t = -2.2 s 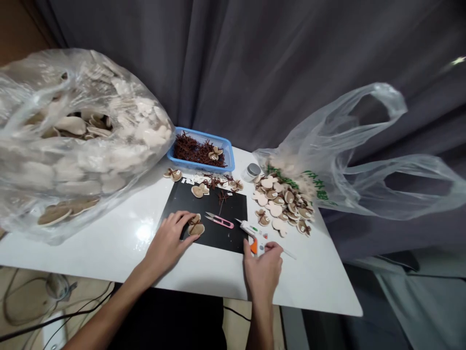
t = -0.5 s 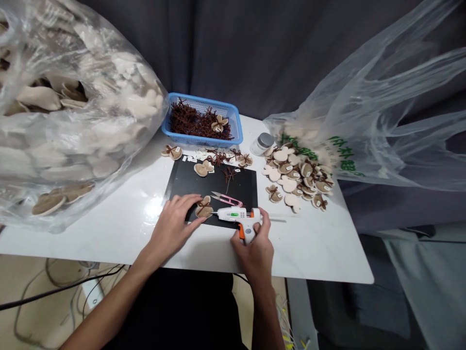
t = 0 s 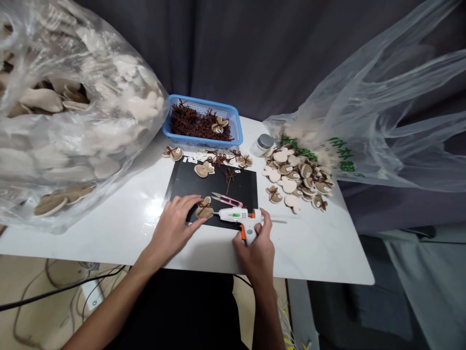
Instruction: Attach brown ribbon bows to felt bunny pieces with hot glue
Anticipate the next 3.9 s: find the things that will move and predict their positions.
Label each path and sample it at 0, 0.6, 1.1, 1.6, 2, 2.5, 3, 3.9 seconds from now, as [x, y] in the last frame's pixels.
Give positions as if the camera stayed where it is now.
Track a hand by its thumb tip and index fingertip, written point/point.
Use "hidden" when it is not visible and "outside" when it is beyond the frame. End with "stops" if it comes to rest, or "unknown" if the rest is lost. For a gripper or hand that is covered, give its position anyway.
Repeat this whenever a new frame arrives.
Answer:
white and orange hot glue gun: [247, 220] [246, 221] [245, 222] [247, 224] [247, 224] [248, 224] [256, 227] [267, 215]
left hand: [205, 216]/[204, 199] [205, 216]/[204, 199] [204, 216]/[204, 200] [203, 215]/[203, 201] [203, 216]/[203, 200] [203, 216]/[203, 200] [204, 216]/[203, 200] [196, 212]/[197, 198]
right hand: [241, 232]/[259, 209] [242, 233]/[259, 210] [240, 232]/[263, 213] [239, 232]/[265, 218] [240, 233]/[264, 217] [240, 232]/[266, 219] [242, 231]/[274, 223] [250, 177]/[245, 174]

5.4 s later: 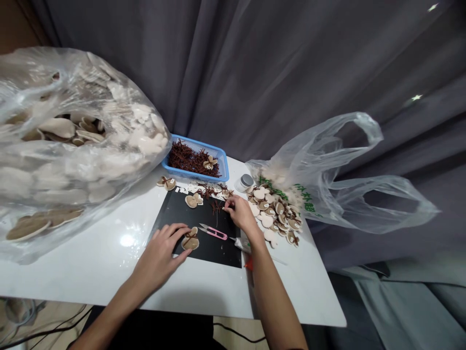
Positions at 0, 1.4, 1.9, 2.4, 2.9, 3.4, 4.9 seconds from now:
right hand: [227, 208]/[226, 210] [198, 243]/[201, 246] [198, 270]/[197, 251] [191, 270]/[199, 246] stops

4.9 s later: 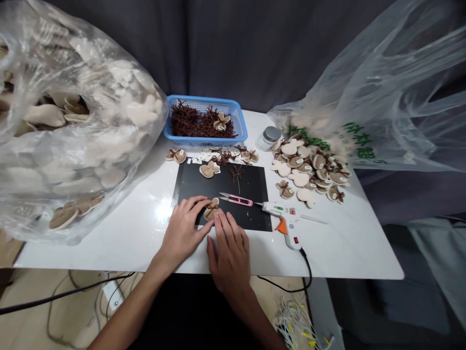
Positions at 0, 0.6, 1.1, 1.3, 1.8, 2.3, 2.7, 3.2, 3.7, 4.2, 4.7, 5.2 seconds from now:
left hand: [211, 218]/[213, 202] [212, 218]/[212, 202] [211, 217]/[211, 200] [208, 216]/[208, 198] [294, 245]/[301, 221] [293, 238]/[283, 243] [275, 236]/[259, 244] [231, 233]/[214, 258] [181, 227]/[165, 250] [209, 220]/[211, 197] [209, 217]/[207, 187] [208, 217]/[204, 190]
right hand: [213, 237]/[215, 214] [238, 237]/[242, 214] [286, 269]/[268, 228] [355, 284]/[336, 225] [356, 286]/[302, 226] [323, 290]/[287, 235] [333, 292]/[276, 235] [264, 238]/[243, 219] [221, 219]/[218, 206] [218, 210]/[217, 208] [223, 213]/[217, 215] [228, 212]/[221, 214]

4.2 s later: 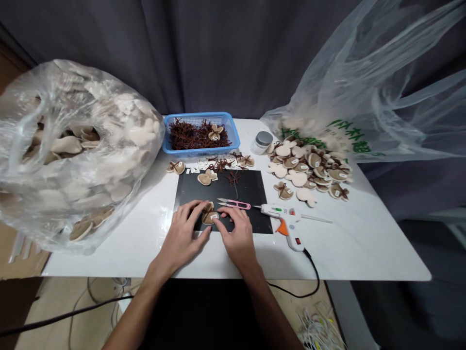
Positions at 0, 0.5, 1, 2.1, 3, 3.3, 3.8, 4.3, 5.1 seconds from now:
brown felt bunny with ribbon bow: [210, 215] [207, 214] [204, 215] [209, 219] [213, 224] [211, 221] [213, 222] [212, 224] [211, 225]
small white label: [214, 216] [212, 216] [210, 215] [214, 224] [218, 229] [216, 225] [218, 228] stops
left hand: [209, 226]/[209, 204] [209, 222]/[204, 195] [208, 223]/[202, 198] [201, 231]/[196, 203] [208, 235]/[199, 204] [208, 230]/[198, 202] [208, 230]/[200, 192] [209, 232]/[205, 195] [209, 232]/[203, 196]
right hand: [217, 216]/[216, 214] [222, 218]/[217, 221] [226, 217]/[221, 219] [219, 222]/[210, 220] [237, 215]/[231, 219] [231, 215]/[219, 217] [216, 226]/[215, 227] [213, 229]/[211, 229] [233, 219]/[215, 226]

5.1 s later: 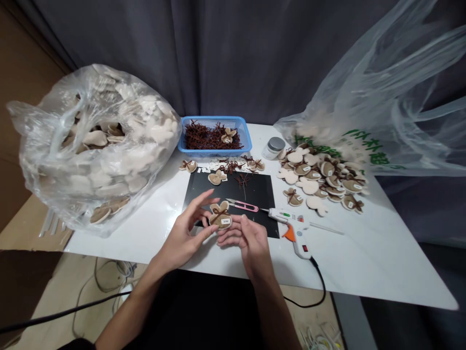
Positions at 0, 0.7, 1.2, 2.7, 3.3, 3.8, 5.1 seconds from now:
brown felt bunny with ribbon bow: [221, 217] [219, 216] [218, 216] [217, 219] [215, 215] [211, 212] [190, 204]
small white label: [226, 222] [225, 221] [224, 221] [224, 223] [222, 218] [217, 216] [194, 205]
left hand: [218, 224]/[214, 191] [218, 226]/[213, 195] [218, 228]/[214, 196] [216, 230]/[212, 198] [215, 227]/[213, 197] [209, 223]/[209, 197] [268, 251]/[276, 241]
right hand: [242, 214]/[223, 221] [238, 217]/[228, 222] [232, 218]/[229, 219] [291, 222]/[266, 211] [220, 227]/[219, 223] [268, 225]/[265, 235] [257, 228]/[245, 239]

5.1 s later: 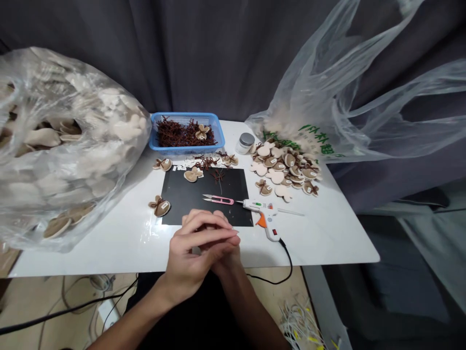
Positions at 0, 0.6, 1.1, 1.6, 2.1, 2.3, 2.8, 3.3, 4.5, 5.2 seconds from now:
left hand: [236, 243]/[241, 233] [229, 242]/[226, 242] [214, 235]/[215, 238] [224, 250]/[222, 248] [214, 240]/[210, 246] [210, 236]/[208, 242] [210, 236]/[207, 240] [207, 236]/[207, 242] [217, 251]/[223, 250] [199, 228]/[206, 227]
right hand: [226, 223]/[219, 235] [211, 232]/[214, 237] [225, 246]/[210, 239] [216, 254]/[206, 243] [207, 240]/[200, 236] [209, 239]/[200, 235] [210, 236]/[201, 235] [222, 234]/[203, 234] [225, 251]/[204, 241] [210, 226]/[191, 225]

